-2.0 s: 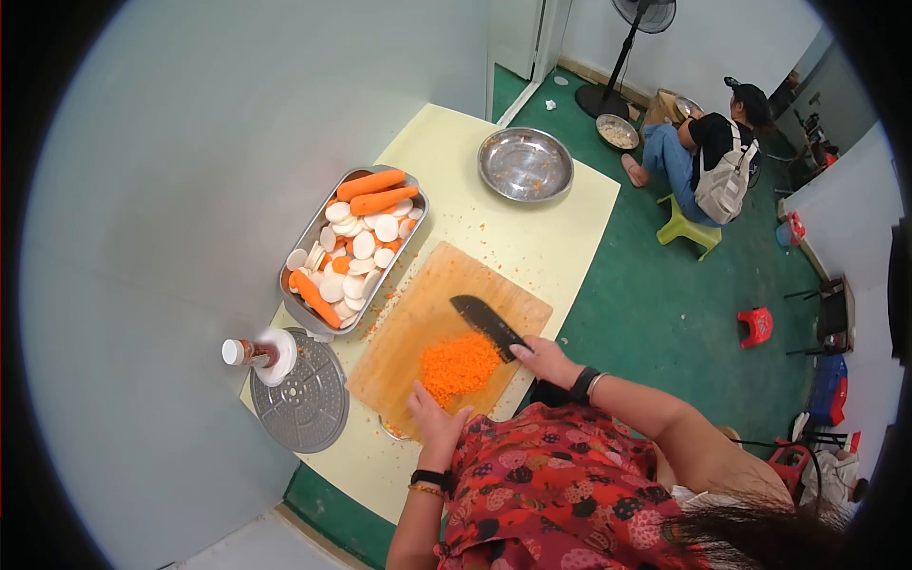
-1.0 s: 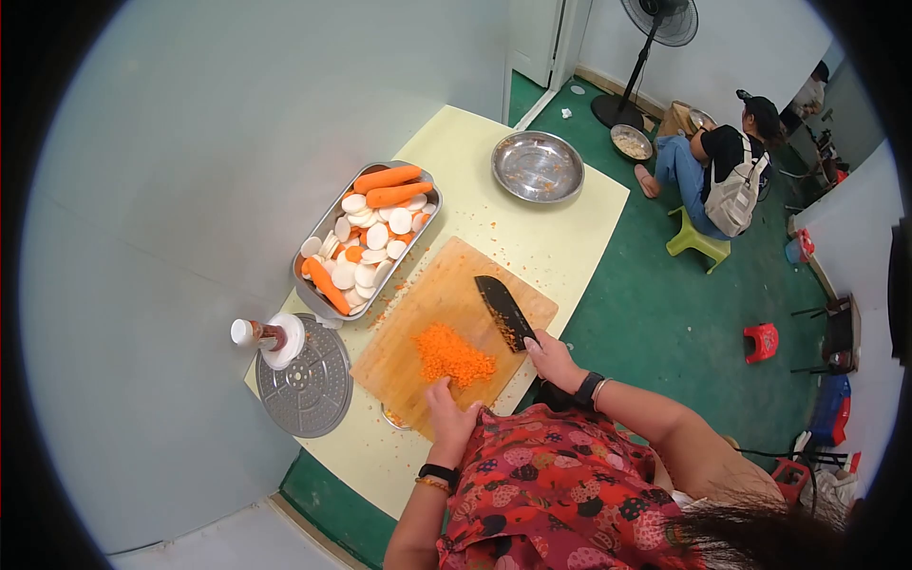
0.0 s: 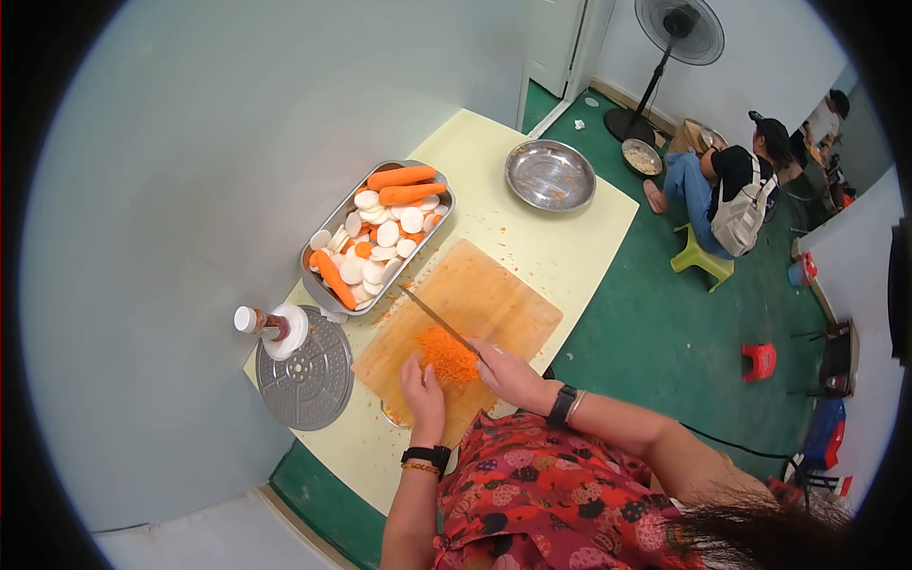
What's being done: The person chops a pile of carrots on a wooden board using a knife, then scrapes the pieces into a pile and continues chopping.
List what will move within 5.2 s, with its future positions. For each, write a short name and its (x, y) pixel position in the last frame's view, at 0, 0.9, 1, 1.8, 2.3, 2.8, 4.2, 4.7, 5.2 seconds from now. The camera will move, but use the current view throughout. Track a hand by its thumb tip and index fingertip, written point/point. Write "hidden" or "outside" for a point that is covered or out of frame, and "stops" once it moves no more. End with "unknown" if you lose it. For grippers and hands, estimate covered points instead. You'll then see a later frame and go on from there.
black kitchen knife: (447, 328) (438, 348) (434, 344) (446, 338) (437, 338) (439, 345) (452, 346) (547, 242) (546, 257)
left hand: (430, 370)/(417, 353) (475, 398)/(408, 367) (475, 398)/(410, 367) unknown
right hand: (478, 363)/(472, 339) (481, 379)/(462, 349) (479, 381)/(459, 350) (483, 373)/(468, 344) (480, 379)/(463, 346) (481, 380)/(464, 348) (482, 382)/(463, 352) (563, 298)/(572, 256) (559, 308)/(569, 271)

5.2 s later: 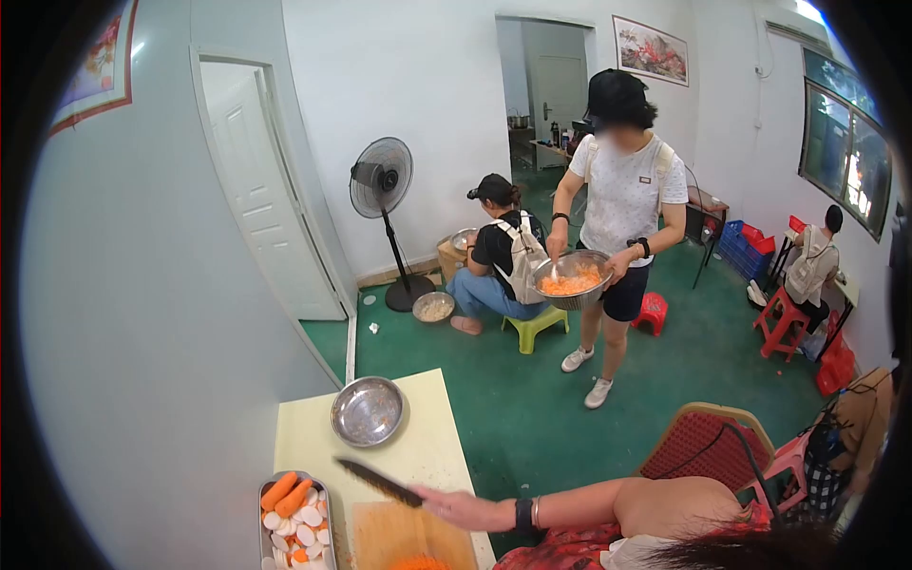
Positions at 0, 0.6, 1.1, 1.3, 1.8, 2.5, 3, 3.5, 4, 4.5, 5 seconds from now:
black kitchen knife: (388, 487) (396, 560) (402, 569) outside outside outside stops
right hand: (426, 506)/(410, 481) (436, 565)/(415, 553) outside/(417, 561) outside/(419, 565) stops

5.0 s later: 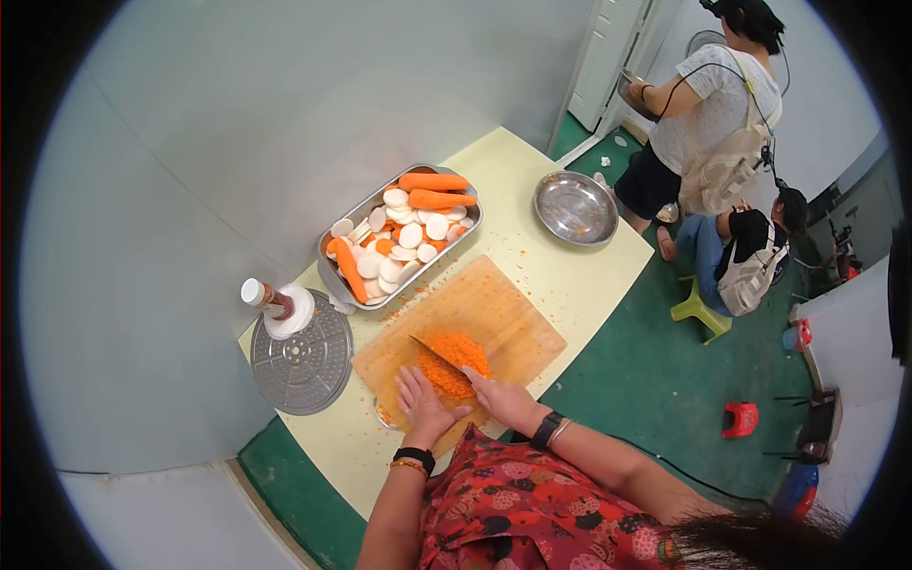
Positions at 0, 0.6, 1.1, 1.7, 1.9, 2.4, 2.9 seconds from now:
black kitchen knife: (446, 361) (456, 361) (459, 351) (455, 346) (454, 348) (453, 345) (442, 308)
right hand: (479, 396)/(469, 366) (485, 379)/(483, 369) (479, 344)/(479, 342) (477, 341)/(473, 339) (476, 341)/(475, 340) (473, 339)/(472, 338) (469, 302)/(464, 303)

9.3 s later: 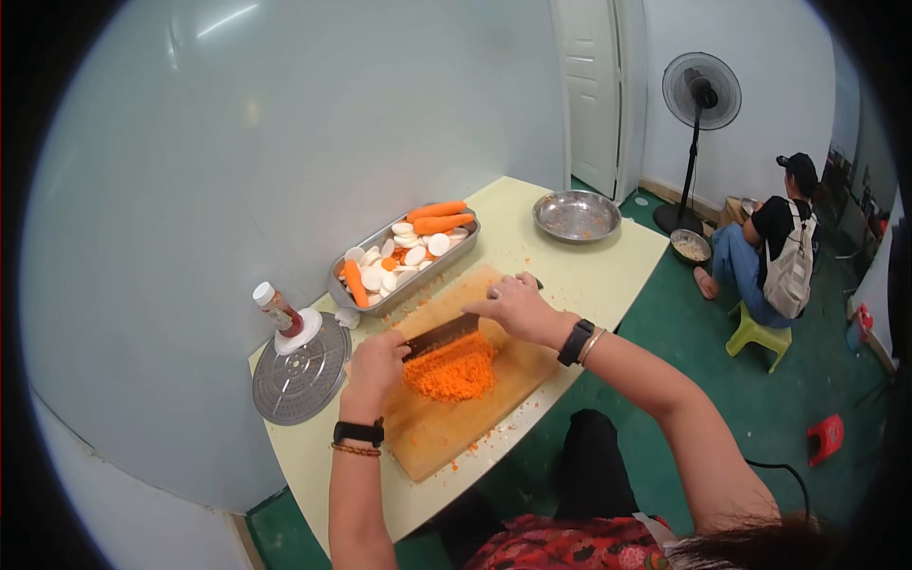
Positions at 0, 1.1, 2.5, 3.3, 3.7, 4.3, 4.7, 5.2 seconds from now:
left hand: (406, 351)/(399, 350) (408, 344)/(400, 339) (404, 338)/(395, 335) (407, 331)/(400, 328) (410, 347)/(405, 344) stops

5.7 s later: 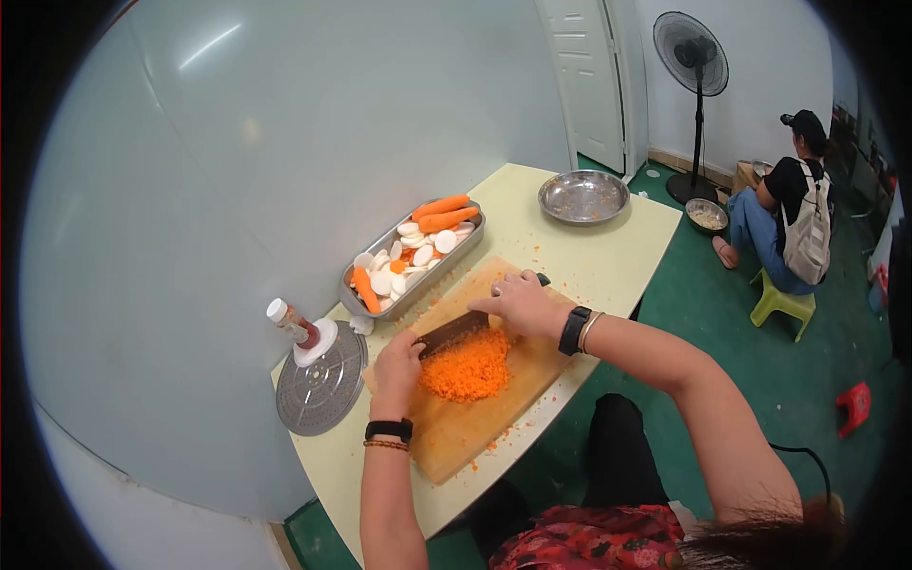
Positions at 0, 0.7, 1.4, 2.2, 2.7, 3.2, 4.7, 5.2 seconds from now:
black kitchen knife: (462, 328) (467, 329) (471, 344) (477, 354) (474, 346) (480, 356) (486, 367) (475, 373)
left hand: (420, 345)/(412, 342) (426, 349)/(417, 347) (423, 365)/(420, 361) (427, 378)/(425, 371) (425, 372)/(423, 367) (430, 380)/(428, 376) (286, 382)/(289, 377) (278, 392)/(275, 383)
right hand: (504, 309)/(473, 306) (513, 314)/(480, 308) (515, 322)/(483, 322) (525, 333)/(489, 334) (526, 326)/(490, 327) (529, 334)/(496, 336) (512, 401)/(511, 372) (498, 405)/(498, 374)

